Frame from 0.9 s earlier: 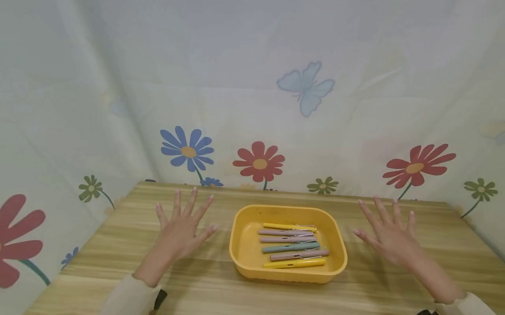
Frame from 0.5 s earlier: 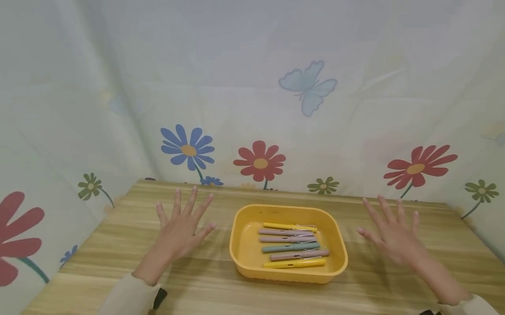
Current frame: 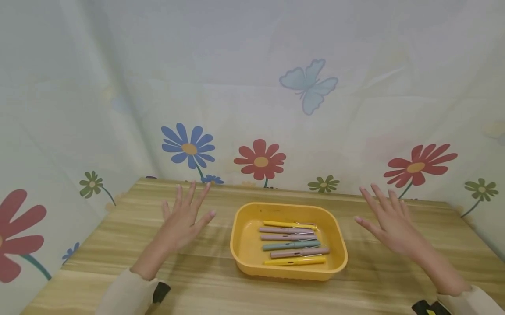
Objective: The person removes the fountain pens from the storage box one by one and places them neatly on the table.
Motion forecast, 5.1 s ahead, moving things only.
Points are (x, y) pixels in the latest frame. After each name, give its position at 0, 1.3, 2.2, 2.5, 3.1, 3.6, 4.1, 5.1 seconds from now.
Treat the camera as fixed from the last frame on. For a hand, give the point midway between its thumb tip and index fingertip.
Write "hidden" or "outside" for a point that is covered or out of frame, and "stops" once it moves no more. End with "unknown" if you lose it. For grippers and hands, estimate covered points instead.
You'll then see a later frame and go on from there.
yellow fountain pen: (290, 225) (290, 225) (290, 225) (289, 226) (288, 226) (289, 228) (292, 227) (308, 217)
left hand: (209, 196) (229, 209) (237, 222) stops
right hand: (351, 200) (303, 208) (290, 221) (291, 223) (290, 224) (295, 227) (294, 224) (313, 216)

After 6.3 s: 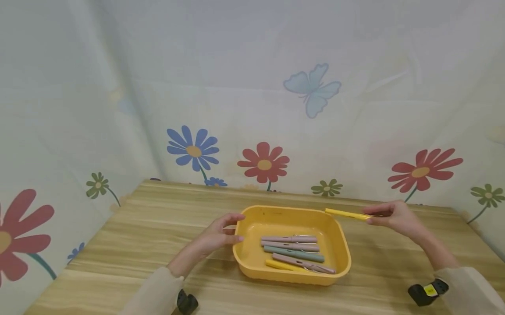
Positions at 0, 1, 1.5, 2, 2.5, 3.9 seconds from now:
yellow fountain pen: (352, 215) (367, 223) (362, 224) (362, 227) stops
right hand: (356, 213) (369, 221) (362, 221) (361, 226) (361, 226) (349, 204)

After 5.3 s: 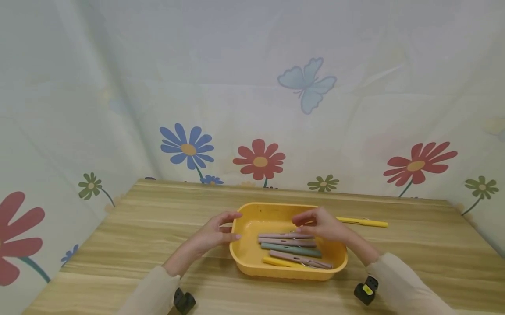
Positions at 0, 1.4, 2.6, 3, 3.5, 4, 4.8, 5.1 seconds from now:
pink fountain pen: (286, 235) (286, 235) (293, 227) (296, 225) (306, 226) (334, 219) (370, 222) (370, 226)
right hand: (289, 224) (286, 232) (296, 223) (301, 222) (311, 221) (337, 216) (373, 220) (374, 224)

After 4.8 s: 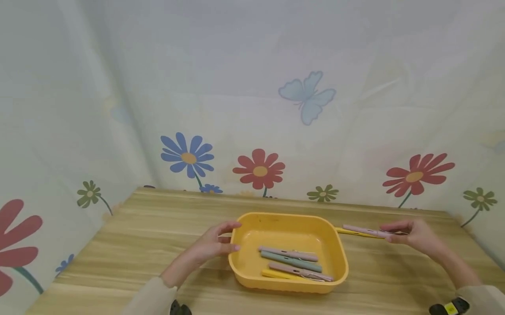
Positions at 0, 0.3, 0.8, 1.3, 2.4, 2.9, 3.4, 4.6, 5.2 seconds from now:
pink fountain pen: (370, 232) (370, 236) (367, 240) (366, 244) stops
right hand: (373, 230) (374, 234) (367, 240) (364, 242) (363, 244) (360, 230) (334, 226) (288, 246) (286, 248)

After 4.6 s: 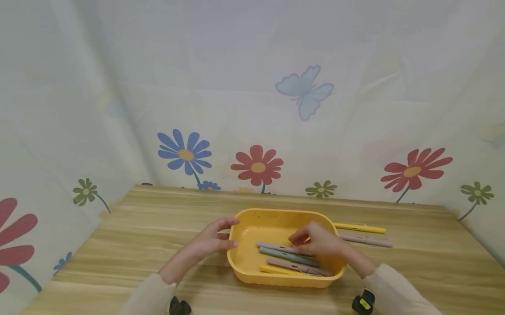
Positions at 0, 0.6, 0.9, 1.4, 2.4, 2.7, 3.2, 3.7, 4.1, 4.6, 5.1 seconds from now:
lilac-pink fountain pen: (286, 249) (286, 249) (286, 248) (286, 245) (289, 239) (293, 236) (309, 232) (334, 231) (352, 233) (373, 237) (376, 242)
right hand: (287, 243) (284, 244) (286, 246) (285, 242) (291, 236) (296, 233) (313, 230) (338, 228) (355, 231) (376, 237) (379, 242)

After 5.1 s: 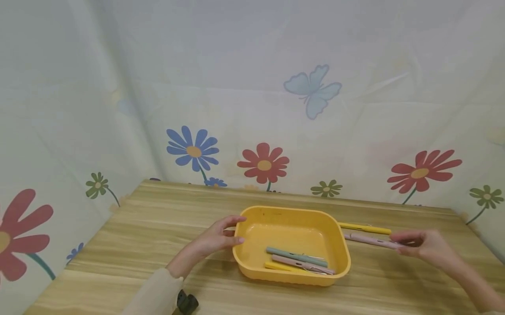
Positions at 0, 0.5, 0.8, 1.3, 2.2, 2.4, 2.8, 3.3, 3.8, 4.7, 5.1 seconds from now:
lilac-pink fountain pen: (380, 242) (375, 248) (373, 250) (374, 254) (375, 256) (374, 256) (375, 257) (380, 258) stops
right hand: (383, 243) (377, 247) (374, 248) (371, 252) (370, 255) (370, 256) (370, 255) (371, 247) (359, 231) (306, 235) (295, 240)

